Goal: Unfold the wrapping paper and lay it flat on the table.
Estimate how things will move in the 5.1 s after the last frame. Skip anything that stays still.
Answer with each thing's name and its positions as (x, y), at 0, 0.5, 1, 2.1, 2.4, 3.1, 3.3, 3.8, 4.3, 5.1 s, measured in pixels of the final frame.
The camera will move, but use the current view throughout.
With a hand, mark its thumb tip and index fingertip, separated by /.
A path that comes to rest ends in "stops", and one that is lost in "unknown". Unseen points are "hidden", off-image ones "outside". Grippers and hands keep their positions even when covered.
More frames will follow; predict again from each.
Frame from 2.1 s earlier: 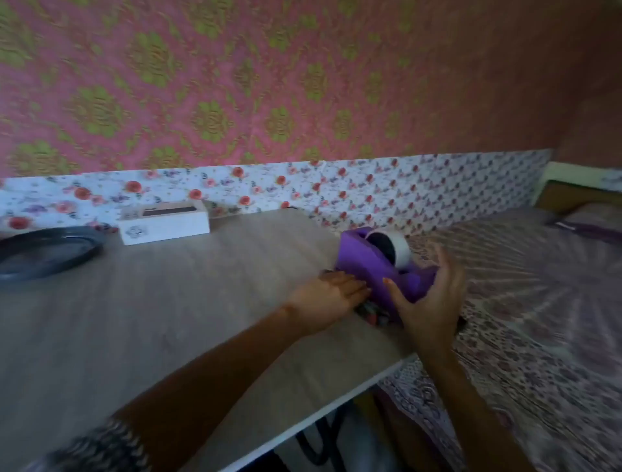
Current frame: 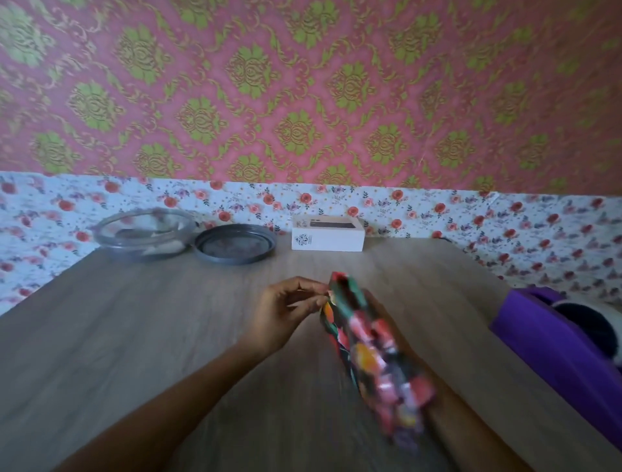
tulip-print wrapping paper: (374, 358) (385, 385) (382, 383) (358, 363) (364, 345) (368, 336) (376, 320) (427, 377) (432, 383) (424, 373)
left hand: (324, 303)/(326, 292) (328, 312)/(342, 309) (340, 310)/(343, 282) (310, 316)/(338, 307) (301, 312)/(316, 307) (349, 345)/(354, 302) (339, 340)/(338, 297) (409, 402)/(397, 347) (451, 435)/(398, 342) (311, 236)/(297, 228)

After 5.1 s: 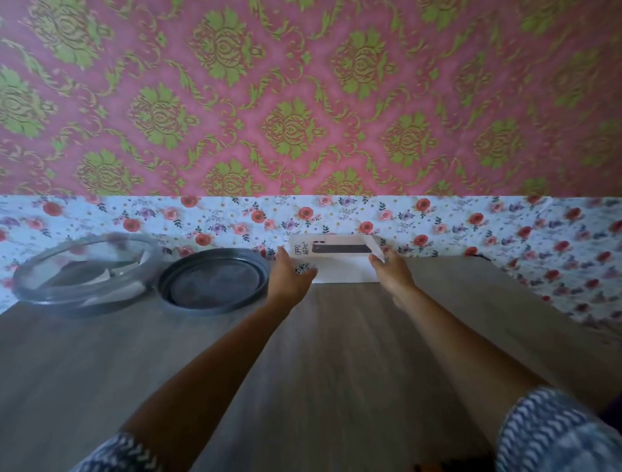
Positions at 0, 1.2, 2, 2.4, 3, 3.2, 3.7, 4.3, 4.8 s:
tulip-print wrapping paper: (452, 466) (452, 466) (452, 466) (452, 466) outside (398, 400) (342, 334) (328, 366) (324, 376)
white phone box: (336, 258) (257, 429) outside stops
left hand: (314, 269)/(295, 256) outside/(170, 453) outside outside outside outside/(357, 454) (320, 468)/(329, 403) (327, 471)/(330, 470) (295, 464)/outside
right hand: (370, 253)/(383, 248) (342, 436)/(352, 414) outside outside outside outside (343, 411)/(352, 351) outside/(329, 416) outside/(313, 461)

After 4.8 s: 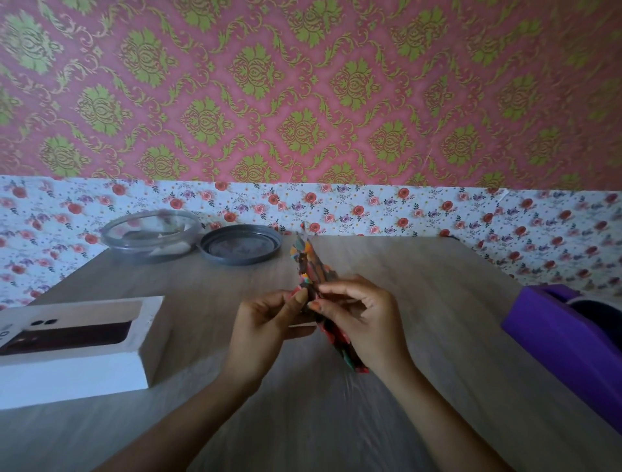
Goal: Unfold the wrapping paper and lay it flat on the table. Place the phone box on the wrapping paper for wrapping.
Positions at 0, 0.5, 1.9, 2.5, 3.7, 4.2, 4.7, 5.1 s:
tulip-print wrapping paper: (321, 292) (335, 284) (325, 306) (324, 325) (345, 195) (363, 342) (365, 394) (363, 382)
left hand: (304, 291)/(321, 307) (263, 275)/(282, 281) (258, 282)/(250, 278) (242, 284)/(249, 276) (254, 129)/(254, 133) (271, 410)/(281, 371) outside/(256, 454) (344, 469)/(312, 344)
right hand: (308, 305)/(313, 287) (382, 263)/(386, 265) (409, 294)/(409, 295) (412, 314)/(418, 322) (466, 148)/(465, 145) (514, 401)/(498, 389) outside outside/(386, 359)

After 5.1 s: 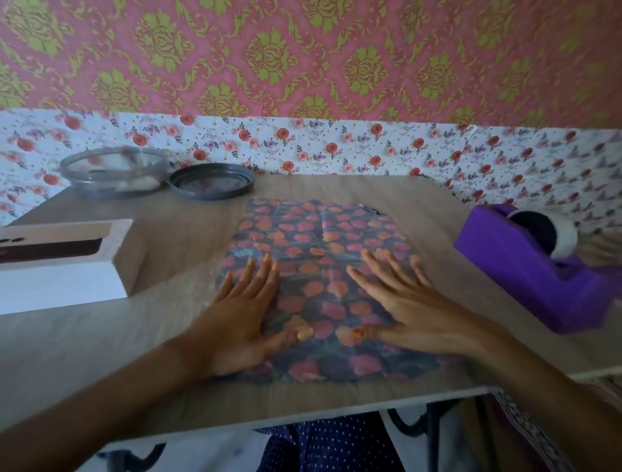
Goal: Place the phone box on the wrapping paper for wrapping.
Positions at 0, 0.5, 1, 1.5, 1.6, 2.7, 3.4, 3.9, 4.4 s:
tulip-print wrapping paper: (323, 277) (302, 277) (302, 277) (302, 277) (302, 277) (323, 304) (326, 308) (324, 277) (325, 304)
white phone box: (63, 263) (63, 263) (46, 265) (192, 218) (260, 219) (329, 264) stops
left hand: (302, 334)/(279, 253) (264, 263)/(247, 228) outside (136, 216)/(138, 203) (209, 225)/(212, 210) (251, 193)/(253, 204) (263, 182)/(257, 178) (250, 153)/(265, 127) (267, 270)/(264, 261)
right hand: (360, 338)/(346, 265) (330, 278)/(320, 246) (118, 241)/(117, 258) (254, 212)/(241, 214) (316, 213)/(303, 212) (371, 205)/(369, 211) (377, 194)/(378, 202) (412, 181)/(420, 162) (419, 269)/(417, 266)

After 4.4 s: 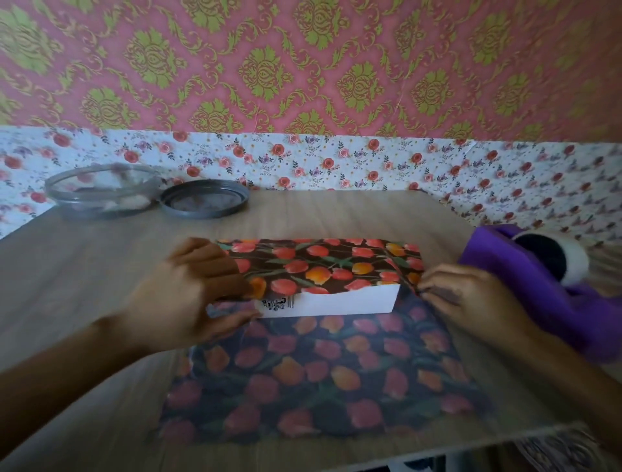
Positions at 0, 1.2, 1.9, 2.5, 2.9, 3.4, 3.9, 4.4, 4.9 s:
tulip-print wrapping paper: (321, 341) (316, 336) (318, 332) (323, 340) (322, 329) (335, 328) (320, 319) (323, 324) (320, 325)
white phone box: (328, 297) (326, 284) (324, 279) stops
purple tape dispenser: (539, 284) (539, 284) (539, 284) (539, 284) (539, 284) (516, 281) (484, 265) stops
left hand: (257, 305)/(254, 293) (306, 285)/(310, 261) (291, 281)/(282, 261) (327, 303)/(348, 252) (320, 307)/(344, 257) (336, 298)/(347, 255) (321, 307)/(345, 256) stops
right hand: (421, 296)/(419, 293) (360, 301)/(356, 253) (357, 298)/(355, 251) (360, 297)/(362, 241) (463, 275)/(466, 249) (532, 298)/(603, 268) (514, 253)/(523, 237) (548, 260)/(560, 260) (534, 286)/(533, 290)

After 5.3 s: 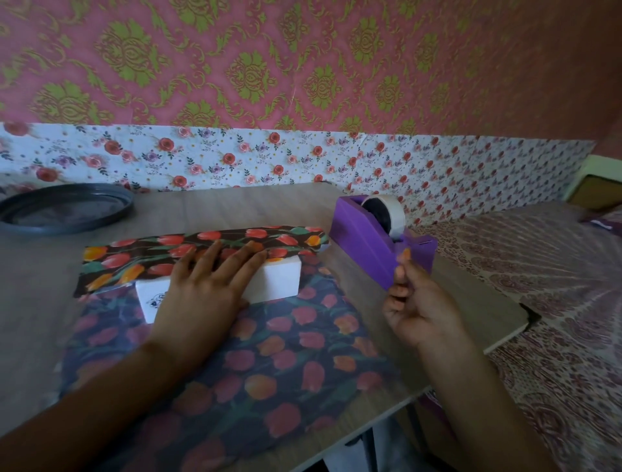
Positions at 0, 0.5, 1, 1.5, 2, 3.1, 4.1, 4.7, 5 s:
tulip-print wrapping paper: (228, 336) (235, 341) (234, 344) (237, 341) (221, 344) (231, 337) (214, 344) stops
left hand: (235, 309)/(252, 254) (234, 311)/(253, 255) (236, 312)/(254, 255) (235, 313)/(254, 255) (181, 310)/(174, 257) (161, 300)/(171, 263) (155, 296)/(159, 256) stops
right hand: (396, 252)/(396, 255) (283, 244)/(282, 246) (284, 248)/(316, 254) (288, 279)/(323, 242) (273, 278)/(282, 236) (433, 227)/(437, 224) (183, 253)/(182, 253) (167, 257)/(198, 248) (189, 282)/(209, 250)

